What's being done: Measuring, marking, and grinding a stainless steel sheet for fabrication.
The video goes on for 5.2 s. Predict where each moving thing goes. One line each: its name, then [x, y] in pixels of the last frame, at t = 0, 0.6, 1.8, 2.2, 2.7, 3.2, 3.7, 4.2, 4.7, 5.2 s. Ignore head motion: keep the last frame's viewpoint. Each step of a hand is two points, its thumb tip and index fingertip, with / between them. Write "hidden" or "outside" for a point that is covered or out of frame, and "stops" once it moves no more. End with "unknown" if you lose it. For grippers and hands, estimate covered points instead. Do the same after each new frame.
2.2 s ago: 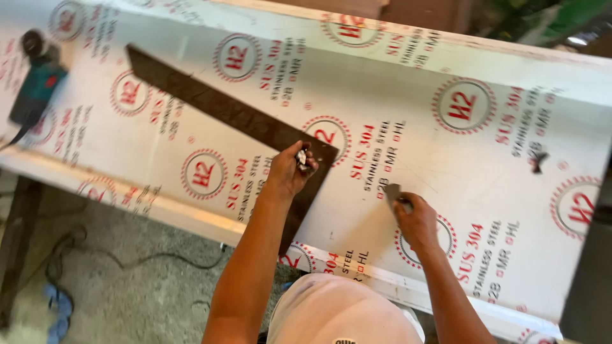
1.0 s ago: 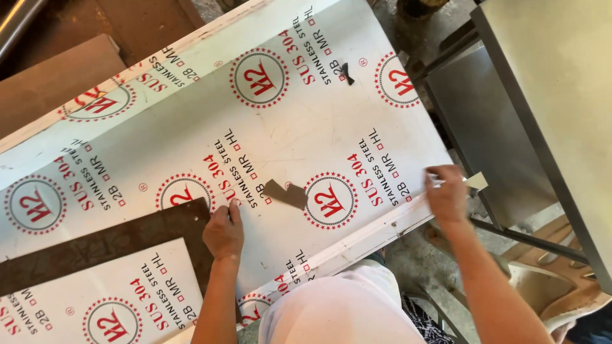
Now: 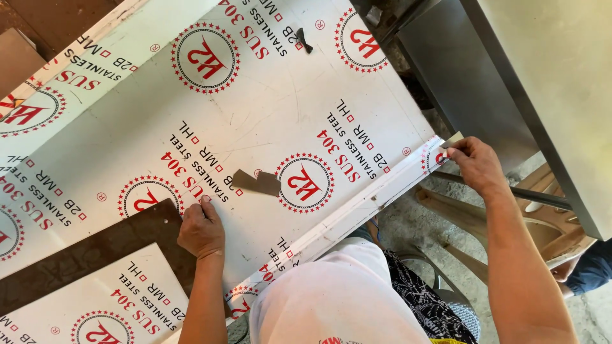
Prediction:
peeled strip of protective film: hidden hidden [447, 125] [447, 135] [444, 128] [436, 123] [434, 119] [428, 124] [529, 14] [423, 111]
right hand: [449, 150]/[453, 149] [450, 138]/[457, 151] [450, 128]/[454, 129] [431, 145]/[434, 126] [437, 137]/[439, 135] [444, 120]/[448, 118] [443, 110]/[442, 104] [430, 125]/[433, 122] [535, 17]/[546, 20] [416, 119]/[417, 107]

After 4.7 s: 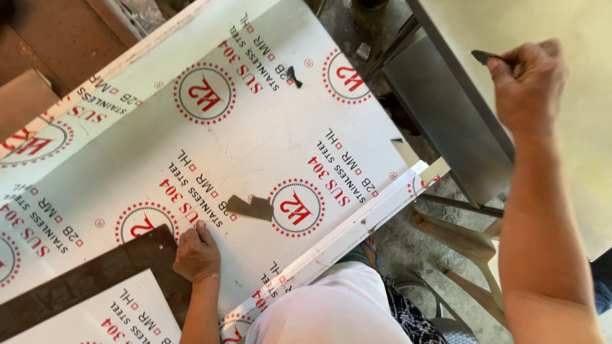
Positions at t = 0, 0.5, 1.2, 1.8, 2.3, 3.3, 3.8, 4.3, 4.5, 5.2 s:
peeled strip of protective film: [488, 58] [407, 141] [400, 130] [400, 128] [434, 54] [386, 100] [383, 109] [382, 106] [390, 90] [377, 93]
right hand: [493, 61]/[503, 63] [400, 148]/[401, 136] [404, 132]/[409, 129] [402, 133]/[404, 127] [447, 53]/[447, 53] [383, 114]/[388, 112] [383, 113]/[388, 107] [387, 106]/[389, 104] [391, 87]/[395, 86] [375, 112]/[372, 105]

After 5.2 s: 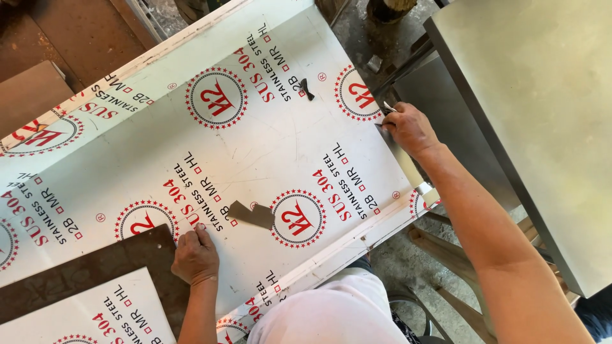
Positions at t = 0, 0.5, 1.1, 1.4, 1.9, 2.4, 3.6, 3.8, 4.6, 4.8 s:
crumpled wad of protective film: hidden hidden [273, 199] [291, 228] hidden hidden hidden hidden hidden hidden
peeled strip of protective film: [388, 110] [407, 48] [270, 189] hidden hidden hidden hidden hidden hidden hidden
left hand: [198, 226]/[198, 243] [199, 225]/[199, 242] [262, 182]/[273, 181] [272, 191]/[291, 200] [247, 214]/[251, 237] [253, 242]/[256, 265] [439, 204]/[427, 200] [439, 203]/[426, 200] [435, 223]/[426, 219] [424, 214]/[422, 205]
right hand: [384, 128]/[382, 121] [400, 69]/[402, 72] [285, 198]/[270, 184] [297, 228]/[284, 194] [449, 213]/[454, 206] [441, 206]/[446, 203] [439, 200]/[429, 199] [435, 198]/[431, 199] [439, 203]/[433, 198] [428, 202]/[423, 201]

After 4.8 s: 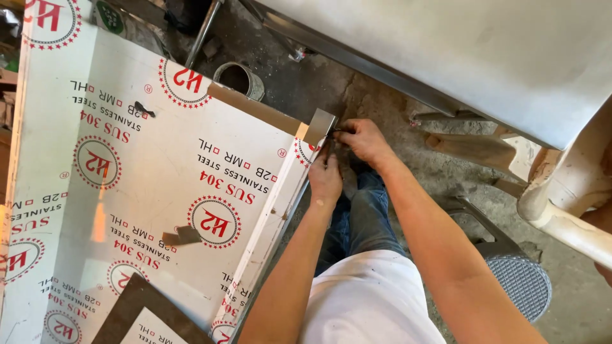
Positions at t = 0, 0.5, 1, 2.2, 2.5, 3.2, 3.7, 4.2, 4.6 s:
crumpled wad of protective film: hidden hidden hidden hidden hidden hidden [344, 175] [341, 180] [231, 226]
left hand: [333, 153]/[330, 142] [335, 154]/[333, 144] [336, 156]/[343, 164] [331, 150]/[337, 143] [334, 157]/[337, 147] [332, 156]/[339, 164] [334, 158]/[345, 175] [334, 174]/[339, 196] [206, 207]/[214, 218]
right hand: [335, 136]/[335, 135] [346, 139]/[343, 135] [350, 127]/[355, 126] [343, 139]/[340, 137] [339, 136]/[336, 132] [334, 126]/[340, 123] [356, 169]/[356, 165] [335, 200]/[327, 167] [204, 155]/[179, 152]

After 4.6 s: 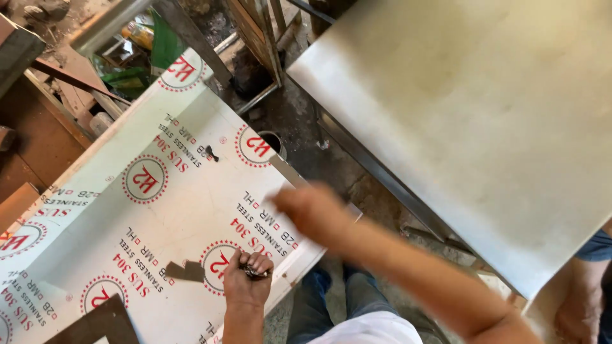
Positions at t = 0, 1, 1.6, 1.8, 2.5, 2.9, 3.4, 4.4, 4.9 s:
crumpled wad of protective film: [253, 272] [225, 241] [186, 219] [221, 193] [250, 171] stops
left hand: [238, 248]/[244, 261] [202, 216]/[213, 213] [187, 203]/[197, 214] [223, 182]/[222, 185] [256, 164]/[252, 163] [258, 164]/[252, 164] [256, 165]/[251, 162] stops

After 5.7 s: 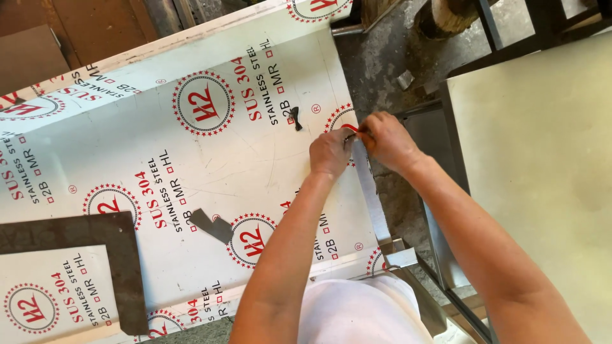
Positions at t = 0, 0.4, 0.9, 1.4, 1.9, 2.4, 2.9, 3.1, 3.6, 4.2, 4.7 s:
crumpled wad of protective film: [347, 140] [333, 140] [338, 130] [344, 119] [328, 136] [290, 122] [295, 125] [292, 122] [305, 99] [317, 66] [341, 101]
peeled strip of protective film: [355, 130] [359, 130] [363, 117] [368, 106] [350, 96] [350, 91] [350, 86] [350, 84] [349, 46] [343, 70] [345, 96]
left hand: [354, 137]/[353, 136] [346, 135]/[345, 128] [346, 125]/[343, 110] [357, 111]/[358, 110] [331, 139]/[326, 137] [288, 123]/[293, 119] [306, 123]/[286, 118] [296, 120]/[287, 123] [311, 97]/[314, 87] [337, 58]/[339, 64] [330, 87]/[336, 90]
right hand: [362, 138]/[362, 126] [361, 131]/[360, 126] [371, 115]/[364, 108] [379, 100]/[369, 101] [350, 104]/[351, 87] [349, 103]/[350, 101] [343, 97]/[344, 95] [349, 83]/[350, 82] [357, 46]/[360, 43] [357, 81]/[359, 79] [347, 107]/[347, 98]

